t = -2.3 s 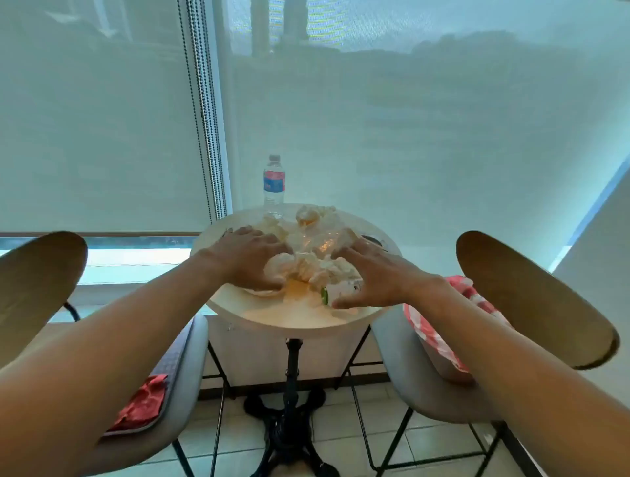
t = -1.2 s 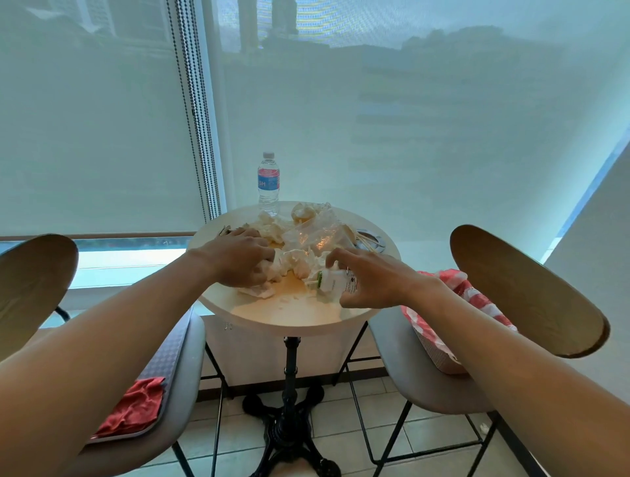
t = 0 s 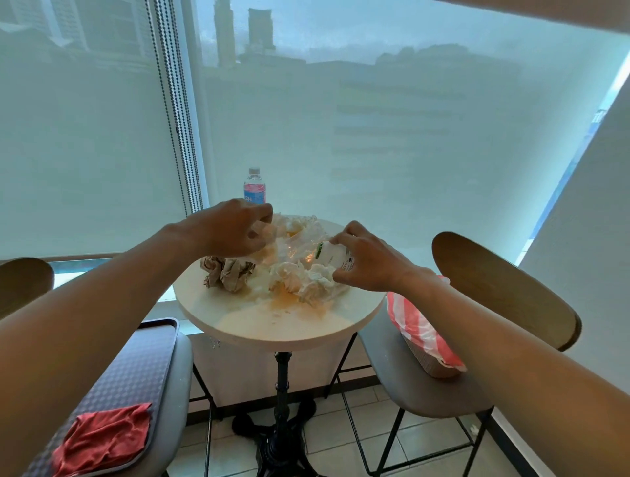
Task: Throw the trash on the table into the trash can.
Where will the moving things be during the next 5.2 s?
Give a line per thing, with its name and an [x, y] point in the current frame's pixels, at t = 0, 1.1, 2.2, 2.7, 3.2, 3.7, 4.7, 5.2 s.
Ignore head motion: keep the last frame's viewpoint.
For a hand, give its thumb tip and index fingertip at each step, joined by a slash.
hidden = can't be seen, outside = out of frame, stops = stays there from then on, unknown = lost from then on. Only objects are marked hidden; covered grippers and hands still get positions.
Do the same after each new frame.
small white bottle with green top: [333, 256] [481, 264] [456, 322] hidden hidden hidden hidden hidden
crumpled beige napkin: [262, 236] [435, 233] [435, 311] [441, 328] stops
crumpled white tissue: [317, 285] [317, 285] [317, 285] [317, 285] [317, 285] [317, 285] [318, 293] [331, 274]
left hand: [268, 238]/[263, 227] [425, 235]/[434, 226] [437, 298]/[451, 297] [452, 275]/[459, 272] [446, 263]/[446, 253] [360, 263]/[359, 248] [292, 283]/[298, 261] [301, 285]/[311, 273]
right hand: [332, 273]/[330, 240] [479, 278]/[477, 255] [457, 324]/[455, 313] [457, 298]/[462, 286] [468, 275]/[465, 255] [402, 266]/[395, 235] [314, 293]/[308, 282] [336, 272]/[326, 263]

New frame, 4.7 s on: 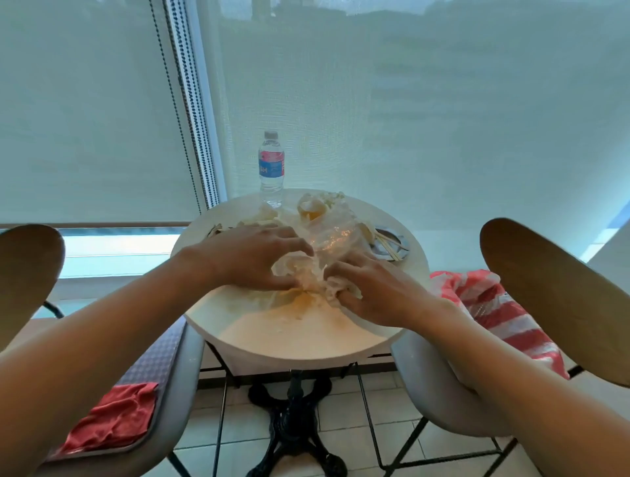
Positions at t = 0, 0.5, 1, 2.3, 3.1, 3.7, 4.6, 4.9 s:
crumpled stained tissue: [296, 268] [311, 271] [308, 250] [503, 258] [480, 325] stops
crumpled white tissue: [339, 287] [358, 267] [374, 252] [575, 275] [500, 337] [500, 345] stops
left hand: [305, 284]/[315, 254] [317, 285]/[331, 269] [315, 256]/[316, 249] [527, 258]/[521, 253] [508, 293]/[513, 293] [507, 278]/[510, 273] [417, 255]/[420, 234] [338, 247]/[341, 221]
right hand: [333, 297]/[326, 280] [362, 271]/[351, 259] [375, 258]/[360, 246] [578, 279]/[569, 264] [510, 335]/[500, 314] [516, 314]/[509, 291] [460, 263]/[444, 233] [393, 264]/[384, 233]

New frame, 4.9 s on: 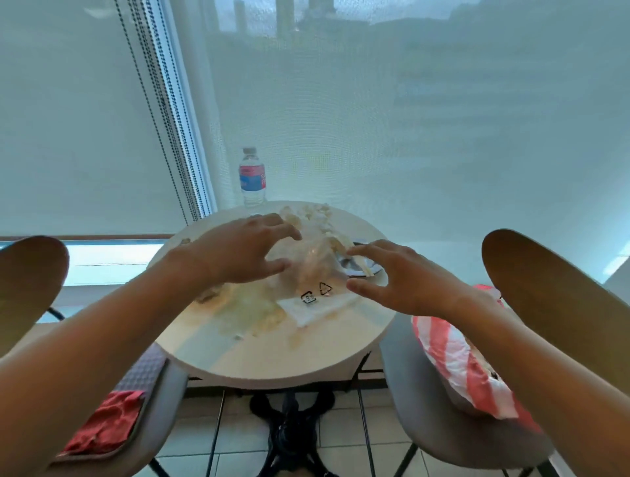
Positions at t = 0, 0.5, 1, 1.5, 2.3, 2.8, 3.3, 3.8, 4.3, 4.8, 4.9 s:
clear plastic bag with recycling symbols: [311, 279] [311, 279] [313, 276] [316, 275] [362, 244] [474, 269] [489, 310] [483, 317] [504, 320] [486, 350] [488, 354]
wooden chopsticks: [361, 265] [361, 265] [358, 250] [353, 235] [425, 238] [526, 282] [522, 350] [498, 372] [506, 385] stops
left hand: [294, 263]/[302, 236] [296, 267]/[302, 223] [308, 275]/[312, 213] [307, 264]/[311, 256] [363, 231]/[369, 225] [482, 256]/[489, 252] [496, 294]/[502, 294] [498, 299]/[500, 300] [502, 295]/[506, 297] [487, 311]/[495, 300] [494, 310]/[506, 298]
right hand: [348, 281]/[347, 249] [345, 271]/[349, 246] [350, 255]/[349, 248] [364, 241]/[357, 239] [442, 248]/[430, 242] [535, 287]/[531, 283] [536, 347]/[528, 343] [511, 364]/[511, 357] [534, 336]/[533, 326] [519, 354]/[523, 342] [515, 349]/[523, 339]

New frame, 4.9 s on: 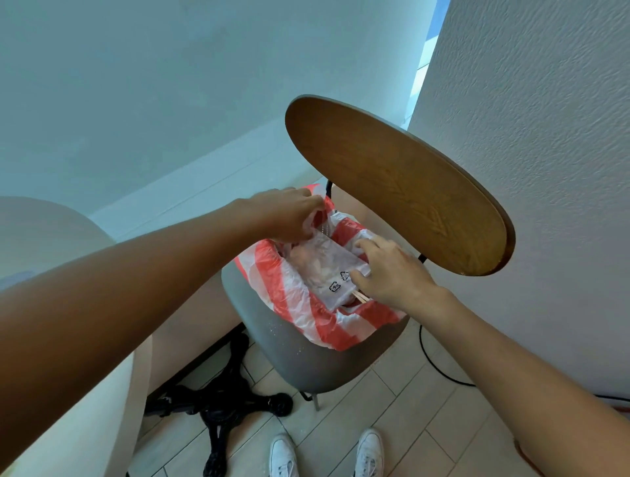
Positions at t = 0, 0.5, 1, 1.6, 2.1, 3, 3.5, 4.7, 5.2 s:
crumpled brown paper: outside outside outside outside outside outside outside [192, 237] [316, 240]
damp white tissue: hidden hidden outside outside outside outside outside [302, 216] [340, 256]
left hand: [314, 232]/[324, 205] [281, 225]/[280, 180] [49, 344]/[26, 261] outside outside outside unknown
right hand: [350, 268]/[355, 244] [314, 254]/[319, 204] [109, 348]/[104, 237] outside outside outside outside [330, 185]/[310, 191] [362, 240]/[348, 243]

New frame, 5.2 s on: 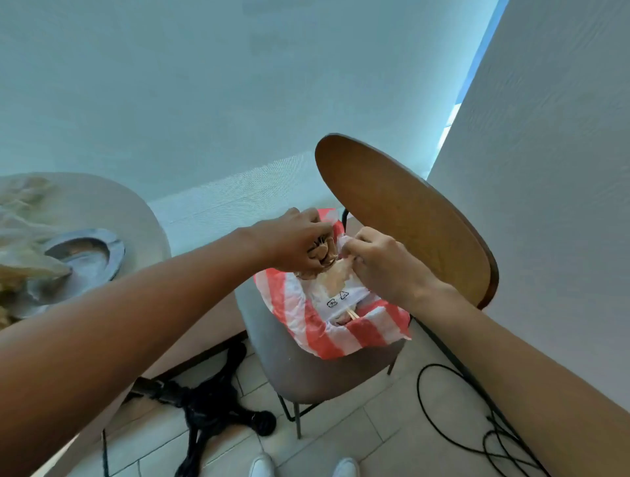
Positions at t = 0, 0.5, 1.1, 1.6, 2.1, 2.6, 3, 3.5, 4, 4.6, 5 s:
crumpled brown paper: [319, 252] [313, 261] [314, 268] [314, 268] hidden hidden hidden hidden hidden hidden hidden
damp white tissue: [340, 272] [333, 293] [336, 293] [336, 293] [336, 293] hidden hidden hidden hidden hidden hidden
left hand: [328, 264]/[324, 242] [320, 251]/[337, 230] [302, 231]/[314, 206] [200, 249]/[202, 205] outside outside outside outside outside outside outside
right hand: [358, 258]/[346, 259] [338, 270]/[333, 257] [320, 253]/[319, 232] [234, 254]/[229, 207] outside outside outside outside outside outside outside

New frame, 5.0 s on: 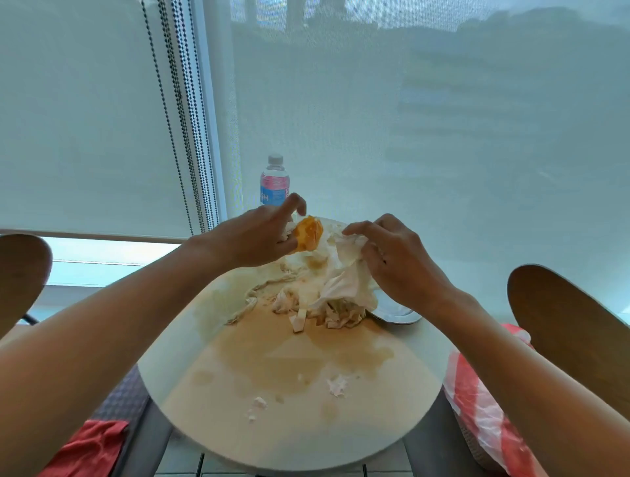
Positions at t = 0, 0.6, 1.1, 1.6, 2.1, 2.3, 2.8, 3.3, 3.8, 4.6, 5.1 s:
orange-stained tissue: [307, 233] [295, 234] [291, 240] [305, 241] [303, 221] [298, 232] [298, 245] [296, 221] [306, 206] [439, 251] [578, 332]
torn scrap of wet tissue: [348, 242] [361, 241] [371, 247] [369, 240] [370, 237] [374, 234] [373, 240] [377, 235] [381, 224] [516, 302] outside
left hand: [299, 234]/[302, 216] [289, 229]/[303, 224] [293, 247]/[292, 233] [308, 245]/[299, 231] [304, 230]/[305, 210] [299, 244]/[310, 225] [289, 256]/[302, 240] [289, 225]/[296, 215] [308, 222]/[310, 203] [434, 250]/[442, 244] [600, 348]/[566, 321]
right hand: [369, 241]/[344, 231] [365, 236]/[365, 241] [368, 251]/[360, 243] [370, 239]/[357, 232] [376, 216]/[366, 211] [376, 230]/[365, 215] [379, 232]/[359, 225] [379, 225]/[365, 221] [381, 216]/[366, 212] [535, 271]/[518, 277] [613, 358]/[611, 347]

